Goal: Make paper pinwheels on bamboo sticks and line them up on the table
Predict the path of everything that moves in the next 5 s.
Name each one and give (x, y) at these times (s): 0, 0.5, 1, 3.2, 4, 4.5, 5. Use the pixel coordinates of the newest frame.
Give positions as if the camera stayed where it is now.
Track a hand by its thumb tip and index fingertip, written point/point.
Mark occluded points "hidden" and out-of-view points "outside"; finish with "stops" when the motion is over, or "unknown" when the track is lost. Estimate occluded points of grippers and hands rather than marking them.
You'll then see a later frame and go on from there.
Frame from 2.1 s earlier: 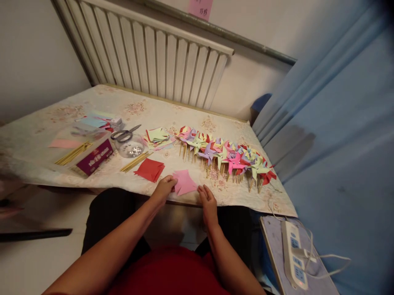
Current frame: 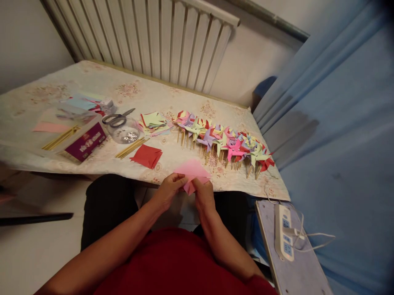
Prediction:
pink paper square (pinwheel head): (193, 175) (191, 174) (191, 174) (185, 176) (188, 176) stops
left hand: (189, 178)/(187, 178) (187, 175)/(185, 179) (187, 176)/(185, 180) (185, 178)/(182, 180) (188, 182)/(186, 186) stops
right hand: (192, 177)/(192, 175) (191, 178)/(190, 179) (190, 179)/(190, 180) (197, 190)/(195, 183) (192, 184)/(192, 190) stops

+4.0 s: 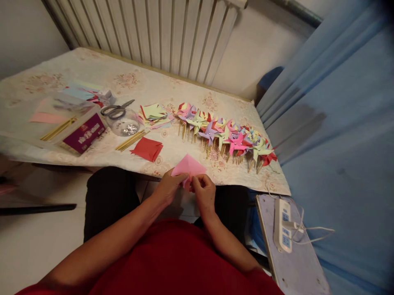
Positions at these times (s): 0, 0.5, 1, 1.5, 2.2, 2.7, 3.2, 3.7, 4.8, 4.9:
pink paper square (pinwheel head): (189, 169) (190, 170) (189, 169) (190, 179) (191, 185) (199, 173) (195, 170) (193, 169) stops
left hand: (189, 175)/(187, 179) (189, 177)/(188, 178) (189, 176)/(186, 178) (188, 184)/(188, 184) (187, 189)/(188, 189) (186, 177)/(188, 175) (193, 173)/(191, 178) (191, 172)/(187, 179) (188, 171)/(183, 178) (189, 171)/(183, 179)
right hand: (193, 177)/(193, 183) (192, 177)/(192, 183) (193, 177)/(194, 181) (197, 177)/(197, 178) (190, 187)/(186, 184) (198, 173)/(197, 170) (193, 171)/(193, 168) (193, 171)/(192, 169) (198, 188)/(196, 181) (196, 188)/(191, 182)

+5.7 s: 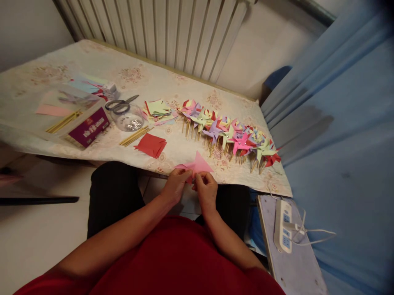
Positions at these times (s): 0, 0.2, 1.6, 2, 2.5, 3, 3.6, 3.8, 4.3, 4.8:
pink paper square (pinwheel head): (196, 166) (196, 167) (194, 175) (196, 183) (195, 186) (193, 180) (196, 173) (196, 172) (195, 172) (192, 173)
left hand: (194, 172)/(191, 179) (194, 172)/(192, 179) (190, 175)/(186, 179) (191, 183)/(188, 185) (190, 187)/(189, 188) (190, 172)/(194, 178) (196, 177)/(194, 178) (196, 174)/(195, 178) (196, 174)/(193, 176) (191, 171)/(189, 172)
right hand: (197, 173)/(196, 179) (196, 173)/(196, 179) (210, 171)/(210, 169) (195, 181)/(195, 182) (192, 184)/(192, 187) (196, 180)/(195, 181) (198, 173)/(196, 174) (197, 173)/(196, 174) (195, 173)/(195, 174) (206, 184)/(207, 179)

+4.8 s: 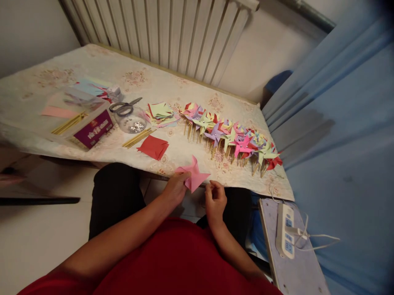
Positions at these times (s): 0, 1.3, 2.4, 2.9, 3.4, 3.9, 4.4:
left hand: (193, 174)/(191, 174) (197, 178)/(193, 183) (196, 176)/(192, 183) (196, 177)/(193, 183) (195, 177)/(191, 182) (195, 178)/(192, 183) (196, 181)/(193, 184)
right hand: (208, 186)/(209, 182) (200, 180)/(200, 185) (197, 181)/(196, 185) (197, 179)/(196, 185) (196, 179)/(195, 185) (195, 180)/(194, 185) (208, 177)/(208, 178)

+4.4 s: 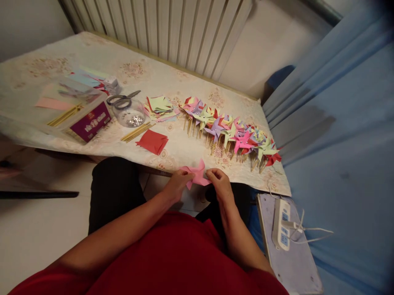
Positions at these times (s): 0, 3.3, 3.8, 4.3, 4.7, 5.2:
pink paper square (pinwheel head): (196, 175) hidden (173, 127) stops
right hand: (208, 172)/(207, 173) (127, 107)/(124, 109) (176, 139)/(177, 142) (185, 156)/(183, 158) stops

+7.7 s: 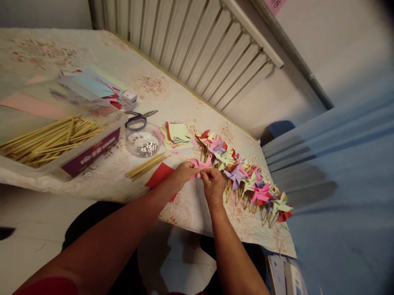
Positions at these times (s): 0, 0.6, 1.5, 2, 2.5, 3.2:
left hand: (204, 169)/(198, 173) (200, 170)/(195, 173) (197, 167)/(192, 171) stops
right hand: (203, 171)/(201, 174) (203, 171)/(201, 174) (202, 168)/(200, 172) (201, 168)/(199, 172) (201, 168)/(199, 171) (200, 166)/(206, 164)

